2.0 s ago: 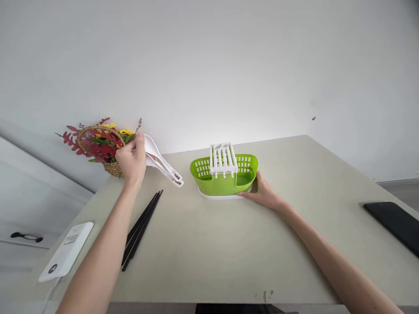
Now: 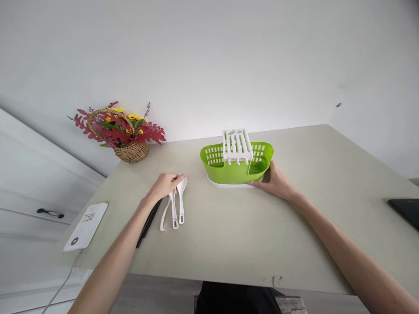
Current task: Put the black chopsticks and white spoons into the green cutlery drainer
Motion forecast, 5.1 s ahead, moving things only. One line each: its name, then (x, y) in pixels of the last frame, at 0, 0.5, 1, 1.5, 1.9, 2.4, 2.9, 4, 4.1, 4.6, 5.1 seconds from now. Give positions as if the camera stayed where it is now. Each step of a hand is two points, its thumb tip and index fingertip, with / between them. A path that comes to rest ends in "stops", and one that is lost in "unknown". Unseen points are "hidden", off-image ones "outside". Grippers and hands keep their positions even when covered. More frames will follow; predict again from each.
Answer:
green cutlery drainer: (236, 161) (236, 161) (236, 161) (236, 161) (236, 161) (236, 161) (236, 161) (234, 159) (231, 158) (213, 154) (192, 152)
left hand: (186, 176)/(174, 188) (186, 177)/(173, 188) (188, 178)/(173, 185) (190, 180)/(179, 189) (191, 179)/(183, 189) (190, 176)/(185, 183) (192, 158)/(190, 156) (244, 156)/(250, 139) (241, 155)/(246, 139) (216, 150)/(221, 136) (191, 148)/(194, 135)

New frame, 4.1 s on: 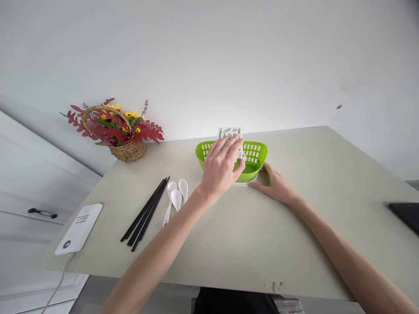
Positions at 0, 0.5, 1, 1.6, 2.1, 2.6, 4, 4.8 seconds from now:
green cutlery drainer: (231, 160) (213, 155) (191, 152) (178, 153) (173, 152) (172, 153) (169, 154) (169, 154)
left hand: (242, 156)/(248, 140) (216, 150)/(221, 136) (190, 149)/(193, 135) (174, 148)/(175, 135) (168, 148)/(169, 135) (170, 149)/(170, 135) (227, 243)/(234, 241) (226, 243)/(233, 241)
right hand: (249, 184)/(255, 162) (250, 183)/(253, 163) (251, 181)/(252, 165) (251, 181)/(252, 166) (252, 181)/(252, 167) (252, 181)/(252, 167) stops

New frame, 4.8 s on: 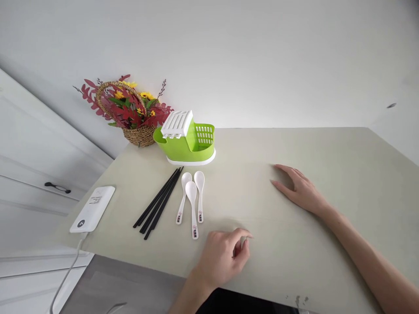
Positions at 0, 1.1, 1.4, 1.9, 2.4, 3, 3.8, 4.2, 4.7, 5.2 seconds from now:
left hand: (245, 243)/(253, 242) (246, 243)/(254, 242) (246, 244)/(254, 242) (246, 243)/(254, 242) (245, 243)/(253, 242) (245, 243)/(253, 242) (242, 251)/(251, 251) (213, 252)/(219, 252) (165, 221)/(160, 213) (161, 217)/(146, 206)

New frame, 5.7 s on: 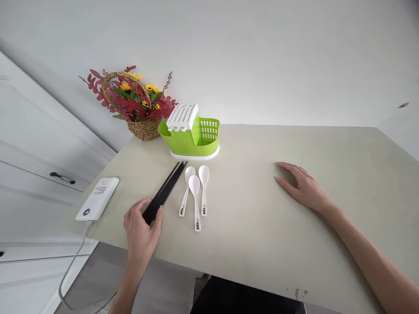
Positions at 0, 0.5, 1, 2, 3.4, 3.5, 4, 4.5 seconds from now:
bunch of black chopsticks: (164, 192) (165, 192) (166, 192) (166, 191) (167, 188) (167, 188) (163, 185) (212, 201)
left hand: (161, 208)/(151, 201) (161, 208)/(152, 202) (162, 209)/(152, 199) (156, 206)/(156, 196) (151, 206)/(157, 201) (151, 207)/(156, 200) (152, 204)/(154, 198) (206, 218)/(208, 225)

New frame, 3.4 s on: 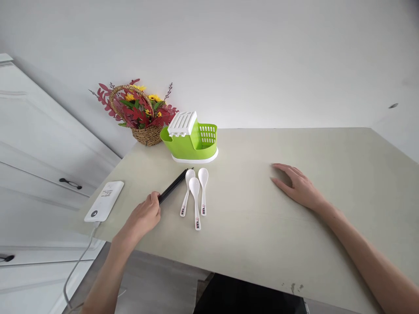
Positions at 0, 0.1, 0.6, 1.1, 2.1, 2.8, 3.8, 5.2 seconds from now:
bunch of black chopsticks: (169, 189) (169, 189) (165, 187) (208, 198) (251, 202) (253, 200) (256, 197) (252, 213)
left hand: (155, 207)/(160, 202) (155, 208)/(159, 201) (156, 205)/(157, 199) (205, 216)/(207, 223) (251, 221)/(248, 218) (244, 221)/(244, 212) (249, 221)/(250, 213) (200, 205)/(199, 190)

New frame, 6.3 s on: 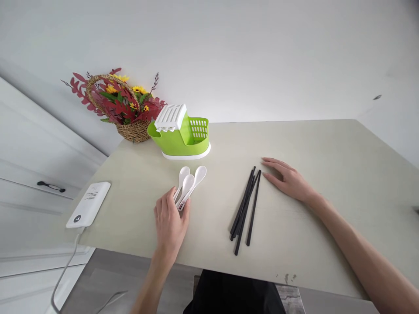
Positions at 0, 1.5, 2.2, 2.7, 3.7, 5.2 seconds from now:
bunch of white spoons: (187, 187) (187, 188) (195, 187) (274, 178) (289, 192) (283, 208)
left hand: (187, 201)/(179, 189) (184, 202)/(182, 195) (190, 205)/(193, 200) (263, 195)/(264, 194) (285, 209)/(285, 207) (285, 169)/(263, 151)
right hand: (266, 174)/(260, 164) (266, 174)/(260, 165) (266, 173)/(261, 164) (302, 149)/(278, 150) (273, 166)/(281, 180) (272, 176)/(281, 185)

